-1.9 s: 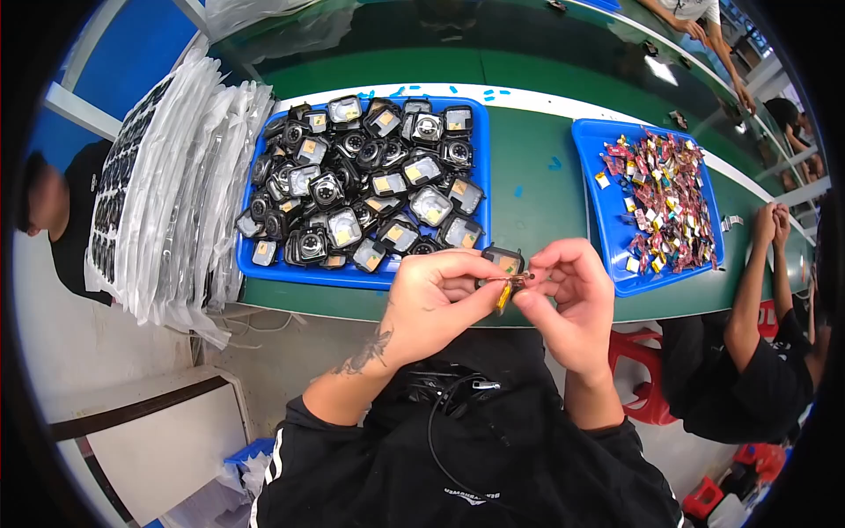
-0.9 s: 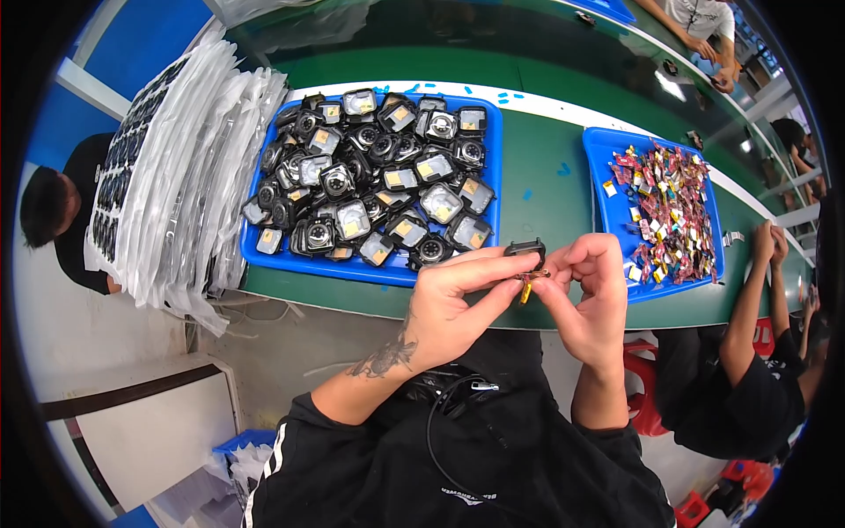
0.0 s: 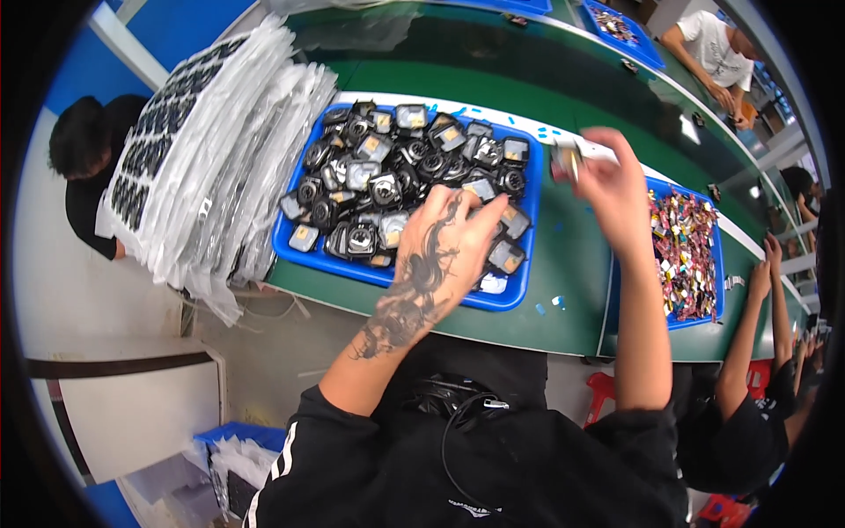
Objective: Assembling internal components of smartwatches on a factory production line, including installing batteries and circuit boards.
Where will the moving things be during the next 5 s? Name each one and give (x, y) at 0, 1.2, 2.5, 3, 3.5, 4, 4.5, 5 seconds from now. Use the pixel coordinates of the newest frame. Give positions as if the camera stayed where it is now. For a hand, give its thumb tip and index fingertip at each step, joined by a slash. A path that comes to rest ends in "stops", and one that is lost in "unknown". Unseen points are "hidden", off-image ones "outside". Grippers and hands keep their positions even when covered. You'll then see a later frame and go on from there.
black smartwatch casing: (565, 162) (643, 134) stops
red circuit board with battery: (564, 166) (642, 130) stops
black smartwatch casing: hidden (510, 269) (559, 261) (555, 272) (582, 258) (579, 261) (577, 280) (572, 259)
red circuit board with battery: hidden hidden (594, 297) (592, 306) (574, 277) (566, 291) (564, 307) (565, 299)
left hand: (487, 230)/(499, 205) (519, 261)/(523, 242) (579, 309)/(583, 293) (573, 304)/(584, 285) (565, 274)/(575, 243) (560, 282)/(564, 248) (555, 293)/(566, 263) (557, 278)/(561, 246)
right hand: (570, 169)/(581, 140) (637, 231)/(645, 221) (603, 304)/(605, 287) (590, 308)/(597, 296) (577, 288)/(580, 270) (577, 281)/(580, 270) (571, 287)/(602, 288) (528, 305)/(542, 293)

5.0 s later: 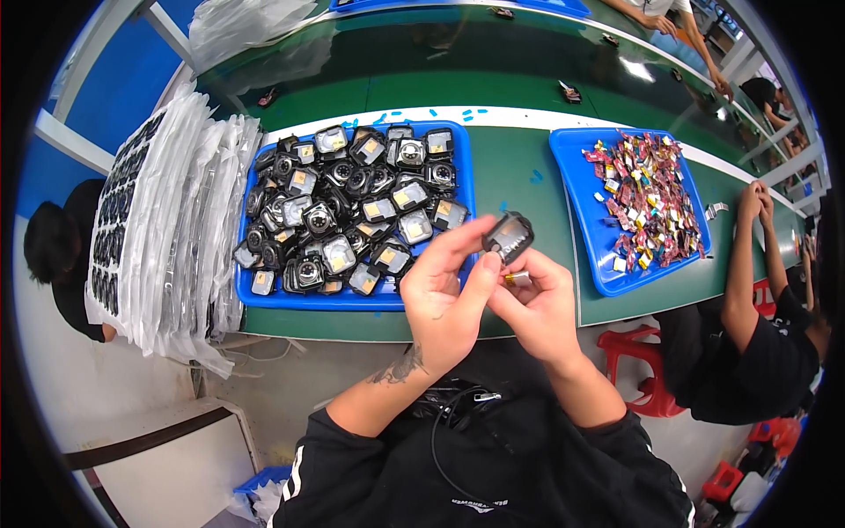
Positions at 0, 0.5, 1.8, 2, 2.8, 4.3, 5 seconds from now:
black smartwatch casing: (508, 236) (510, 251) (504, 284) (502, 273) (485, 274) (520, 76) (520, 76)
red circuit board with battery: (516, 279) (511, 290) (507, 296) (507, 290) (479, 284) (515, 72) (515, 72)
black smartwatch casing: hidden hidden hidden hidden hidden (424, 201) (494, 210)
left hand: (496, 260)/(493, 227) (488, 285)/(506, 253) (496, 309)/(497, 297) (500, 307)/(506, 277) (490, 295)/(501, 259) (429, 221)/(410, 200) (549, 263)/(535, 232)
right hand: (478, 294)/(491, 278) (522, 291)/(532, 290) (517, 302)/(527, 284) (512, 298)/(530, 274) (498, 287)/(514, 244) (619, 201)/(621, 185) (563, 225)/(570, 212)

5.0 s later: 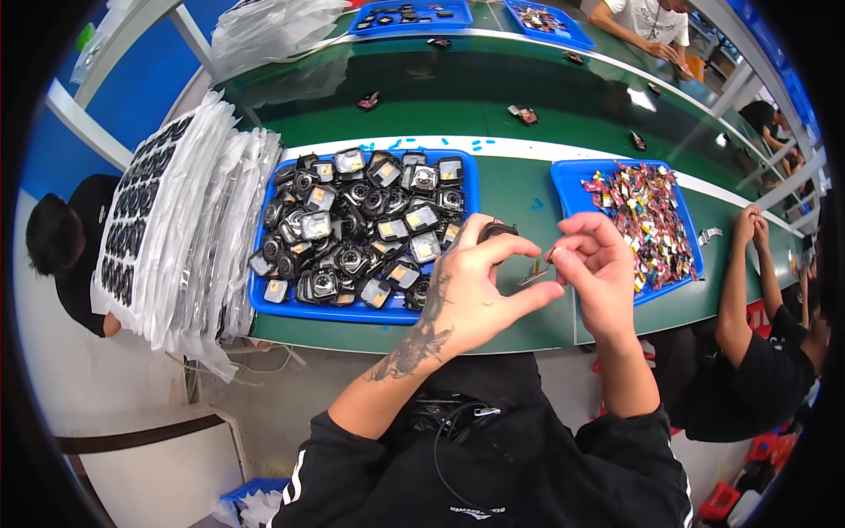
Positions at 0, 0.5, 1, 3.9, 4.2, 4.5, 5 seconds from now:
black smartwatch casing: (498, 235) (491, 261) (482, 261) (504, 287) (507, 294) (506, 283) (512, 282)
red circuit board with battery: (541, 267) (526, 270) (511, 261) (517, 315) (500, 313) (502, 300) (512, 302)
left hand: (546, 283)/(534, 255) (524, 285)/(520, 275) (501, 271)/(514, 278) (497, 314)/(507, 300) (497, 320)/(505, 310) (502, 312)/(514, 279) (514, 312)/(524, 278)
right hand: (559, 249)/(566, 237) (531, 262)/(539, 263) (529, 271)/(518, 242) (527, 313)/(527, 301) (518, 313)/(531, 293) (517, 302)/(540, 279) (529, 298)/(555, 294)

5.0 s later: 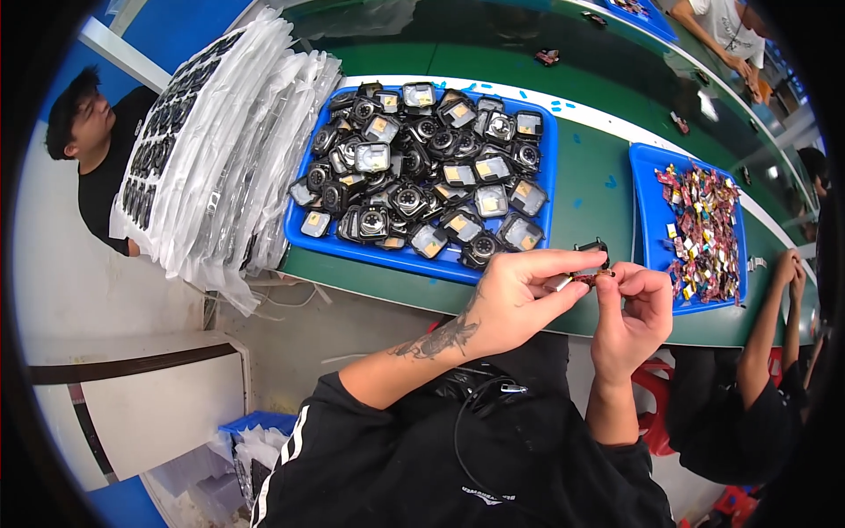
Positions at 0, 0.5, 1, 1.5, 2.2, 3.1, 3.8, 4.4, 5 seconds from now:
black smartwatch casing: (590, 256) (583, 258) (602, 153) (529, 68) (641, 77) stops
red circuit board with battery: (585, 279) (571, 270) (593, 163) (519, 70) (636, 75) stops
black smartwatch casing: hidden hidden hidden hidden (566, 253) (570, 216) (568, 248) (548, 222) (578, 215)
red circuit board with battery: hidden hidden hidden hidden hidden (681, 287) (595, 291) (583, 263) (603, 245)
left hand: (577, 290)/(595, 255) (568, 281)/(585, 251) (509, 183)/(513, 150) (492, 178)/(490, 162) (562, 248)/(569, 219) (593, 262)/(603, 245) (589, 295)/(594, 284) (580, 258)/(579, 250) (565, 230)/(592, 202)
right hand: (594, 277)/(621, 280) (582, 278)/(610, 250) (602, 170)/(611, 144) (524, 71)/(541, 66) (582, 258)/(572, 269) (673, 271)/(681, 268) (607, 274)/(617, 271) (613, 259)/(620, 253) (606, 263)/(615, 253)

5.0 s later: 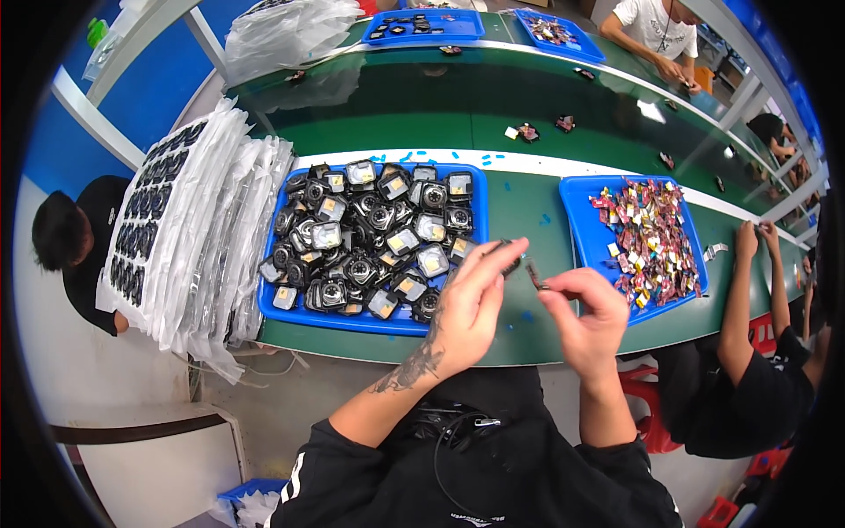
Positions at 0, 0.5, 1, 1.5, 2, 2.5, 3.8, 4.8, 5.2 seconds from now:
black smartwatch casing: (507, 257) (515, 268) (517, 267) (520, 274) (501, 264) (497, 283) (511, 277) (514, 129) (549, 128)
red circuit board with battery: (536, 279) (508, 298) (510, 285) (510, 305) (511, 294) (513, 311) (520, 287) (507, 126) (545, 125)
left hand: (496, 274)/(518, 243) (501, 286)/(507, 246) (501, 291)/(509, 247) (500, 295)/(512, 258) (481, 281)/(483, 257) (497, 306)/(508, 286) (504, 304)/(511, 267) (459, 195)/(455, 191) (455, 201)/(459, 182)
right hand: (543, 293)/(548, 283) (523, 281)/(528, 272) (517, 285)/(521, 276) (516, 292)/(527, 288) (513, 306)/(522, 288) (535, 312)/(534, 302) (521, 295)/(530, 294) (514, 131)/(529, 130) (596, 130)/(601, 124)

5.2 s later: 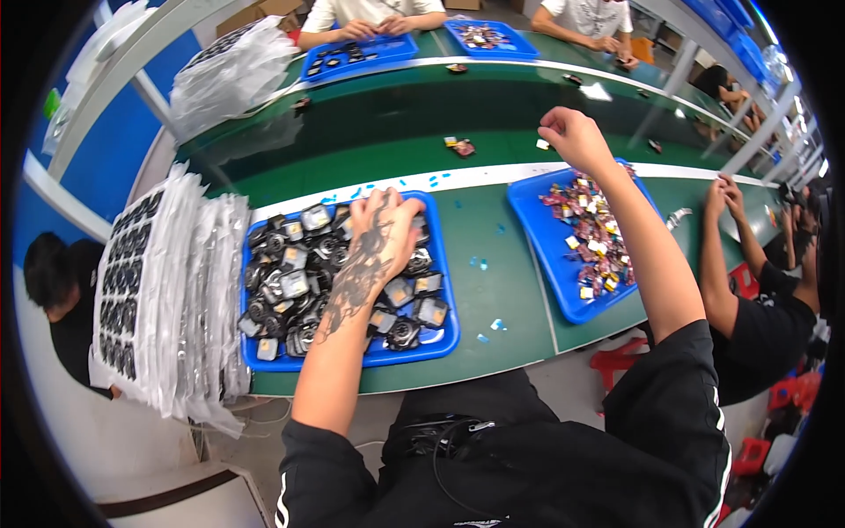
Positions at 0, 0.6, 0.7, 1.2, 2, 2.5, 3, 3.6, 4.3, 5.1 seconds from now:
black smartwatch casing: hidden (462, 271) (476, 274) (510, 253) (466, 272) (491, 283) (509, 274) (514, 283) (511, 295) (495, 310)
red circuit board with battery: hidden (560, 204) (564, 205) (539, 294) (496, 308) (499, 326) (503, 304) (514, 321) (506, 328) (504, 329)
left hand: (415, 230)/(416, 211) (464, 276)/(469, 268) (473, 275)/(476, 261) (541, 284)/(536, 269) (502, 295)/(500, 290) (508, 298)/(511, 306) (501, 279)/(497, 254) (501, 301)/(497, 278) (491, 305)/(482, 281) (491, 327)/(497, 316)
right hand: (542, 134)/(546, 127) (561, 189)/(570, 186) (570, 185)/(576, 185) (548, 270)/(554, 261) (525, 272)/(522, 243) (519, 297)/(506, 287) (515, 301)/(511, 289) (517, 297)/(520, 292) (518, 303)/(531, 273) (513, 328)/(518, 314)

